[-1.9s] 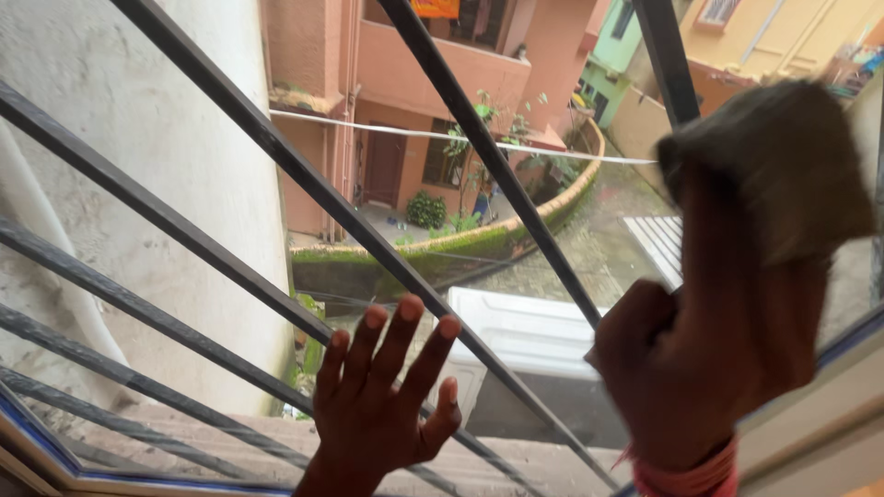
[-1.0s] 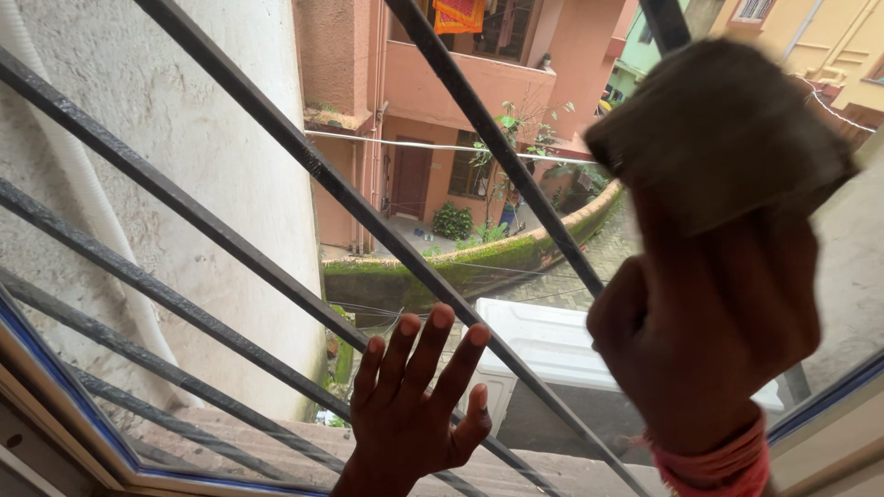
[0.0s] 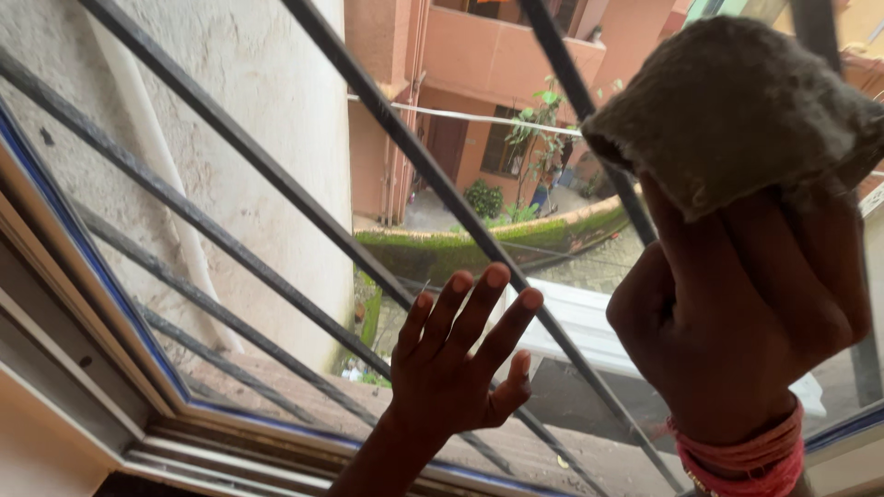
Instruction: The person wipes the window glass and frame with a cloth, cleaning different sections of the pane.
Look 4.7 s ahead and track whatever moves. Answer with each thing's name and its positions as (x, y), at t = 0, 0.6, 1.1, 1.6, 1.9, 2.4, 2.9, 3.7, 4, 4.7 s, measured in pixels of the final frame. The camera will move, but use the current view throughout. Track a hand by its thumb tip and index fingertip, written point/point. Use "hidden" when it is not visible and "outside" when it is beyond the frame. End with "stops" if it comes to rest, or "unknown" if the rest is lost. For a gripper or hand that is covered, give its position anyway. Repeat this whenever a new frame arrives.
olive-grey cleaning cloth: (739, 117) (693, 207) (631, 229) (775, 195) (708, 229) (618, 274) (610, 261) (596, 239) (670, 248) (370, 253)
left hand: (520, 351)/(529, 293) (522, 343)/(532, 284) (531, 340)/(534, 279) (527, 342)/(536, 284) (523, 340)/(531, 282) (529, 344)/(527, 284) (434, 277)/(441, 203) (377, 323)/(378, 265) (365, 332)/(366, 284) (371, 342)/(371, 292)
right hand: (731, 222)/(667, 159) (674, 290)/(630, 250) (590, 284)/(572, 260) (705, 278)/(679, 244) (779, 213)/(739, 139) (590, 308)/(565, 296) (862, 202)/(829, 79) (594, 321)/(558, 262) (772, 93)/outside (377, 298)/(336, 267)

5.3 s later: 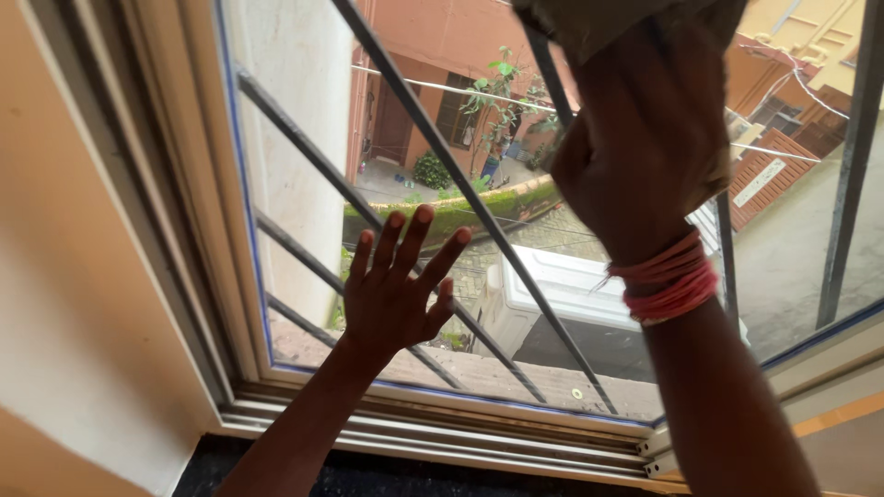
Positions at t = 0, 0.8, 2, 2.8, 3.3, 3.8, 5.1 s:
olive-grey cleaning cloth: (622, 21) (527, 177) (548, 174) (640, 21) (511, 194) hidden (612, 148)
left hand: (446, 274)/(461, 232) (452, 274)/(463, 226) (450, 273)/(454, 223) (440, 266)/(450, 217) (435, 271)/(439, 220) (374, 261)/(367, 210) (365, 270)/(345, 216)
right hand: (631, 107)/(579, 37) (510, 214)/(489, 196) (523, 214)/(510, 199) (619, 94)/(593, 41) (493, 230)/(473, 212) unknown

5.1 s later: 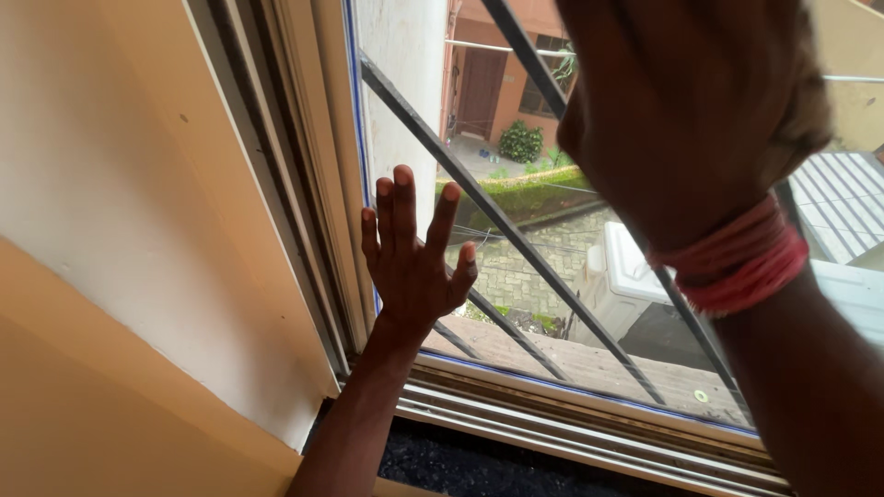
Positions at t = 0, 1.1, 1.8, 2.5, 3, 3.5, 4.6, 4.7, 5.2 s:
olive-grey cleaning cloth: (808, 97) (644, 55) (509, 69) (515, 165) outside (726, 150) (625, 153) (617, 178) outside
left hand: (467, 241)/(450, 185) (457, 244)/(443, 188) (459, 254)/(445, 201) (456, 259)/(438, 211) (584, 290)/(618, 247) (616, 287)/(650, 245) (611, 300)/(618, 255) (614, 303)/(604, 244) (603, 286)/(643, 246)
right hand: (660, 48)/outside (436, 23)/outside (438, 112)/(409, 86) (482, 212)/(446, 167) outside (681, 201)/(670, 185) (593, 213)/(563, 177) (589, 238)/(558, 204) (579, 26)/outside

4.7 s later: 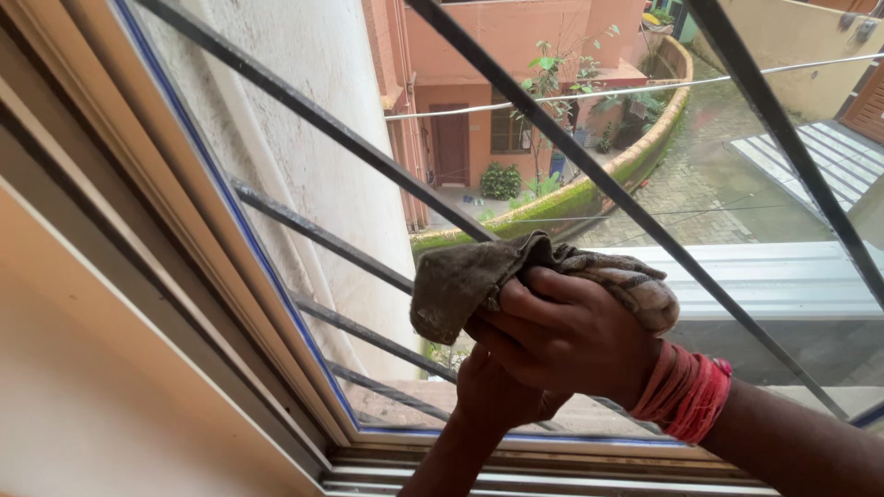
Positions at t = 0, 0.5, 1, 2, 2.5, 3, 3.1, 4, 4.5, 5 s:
olive-grey cleaning cloth: (518, 276) (714, 44) (460, 178) (388, 175) (333, 148) (320, 119) (334, 174) (432, 169) (508, 265) (658, 168)
left hand: (571, 372)/(547, 317) (551, 362)/(573, 321) (557, 377)/(571, 331) (555, 374)/(562, 338) (559, 375)/(569, 332) (561, 373)/(576, 333) (565, 375)/(569, 333) (549, 363)/(569, 323) (563, 369)/(553, 320) (548, 361)/(570, 320)
right hand: (508, 336)/(468, 312) (417, 192)/(393, 169) (426, 231)/(392, 208) (360, 231)/(315, 213) (291, 218)/(241, 192) (278, 180)/(240, 142) (299, 229)/(266, 198) (397, 226)/(372, 206) (495, 324)/(455, 300) (629, 218)/(610, 220)

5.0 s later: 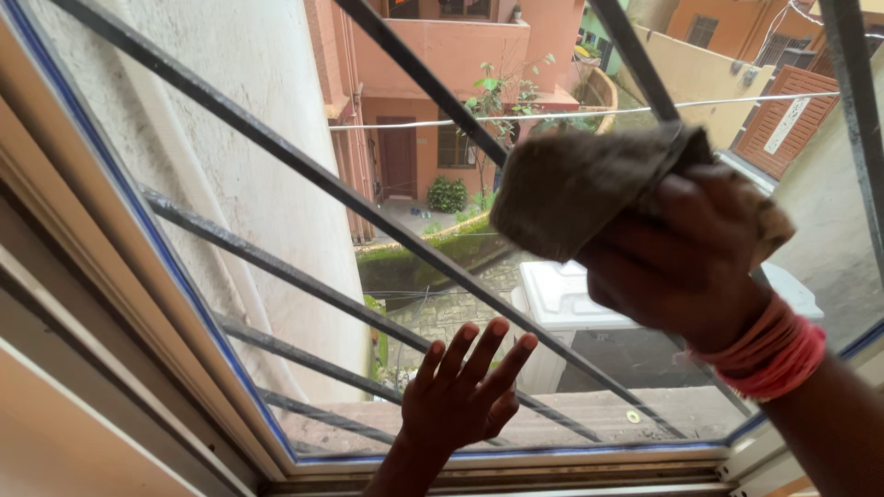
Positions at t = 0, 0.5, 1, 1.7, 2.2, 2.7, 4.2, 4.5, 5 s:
olive-grey cleaning cloth: (622, 186) (591, 281) (775, 91) (683, 253) outside (767, 239) outside outside outside
left hand: (506, 381)/(529, 338) (512, 380)/(524, 337) (503, 378)/(515, 336) (523, 372)/(535, 323) (592, 351)/(637, 303) (600, 350)/(636, 303) (619, 352)/(655, 309) stops
right hand: (592, 237)/(573, 239) (586, 339)/(556, 319) (746, 141)/(717, 144) (667, 297)/(653, 292) (858, 87)/(805, 73) (738, 271)/(730, 273) outside outside outside

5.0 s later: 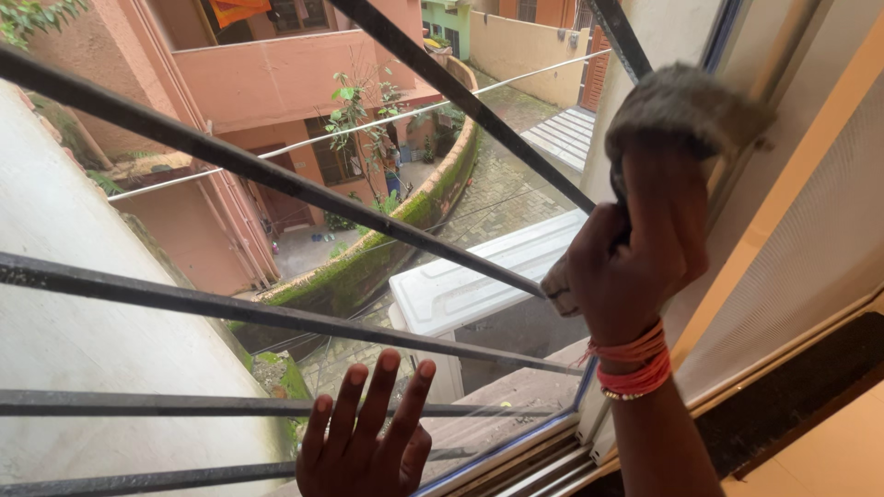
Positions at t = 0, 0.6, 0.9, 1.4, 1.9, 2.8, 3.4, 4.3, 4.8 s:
olive-grey cleaning cloth: (677, 127) (681, 212) (630, 259) (622, 314) (583, 371) (542, 398) (632, 305) (537, 414) (564, 330)
left hand: (413, 424)/(425, 373) (410, 435)/(429, 383) (416, 433)/(430, 382) (434, 435)/(426, 384) (489, 435)/(499, 394) (481, 450)/(493, 406) (464, 445)/(493, 412) (462, 451)/(490, 416) (456, 453)/(481, 417)
right hand: (631, 200)/(634, 136) (641, 283)/(655, 218) (590, 306)/(604, 256) (585, 341)/(595, 307) (568, 386)/(559, 370) (520, 423)/(526, 399) (624, 354)/(609, 329) (536, 436)/(530, 417) (548, 354)/(541, 353)

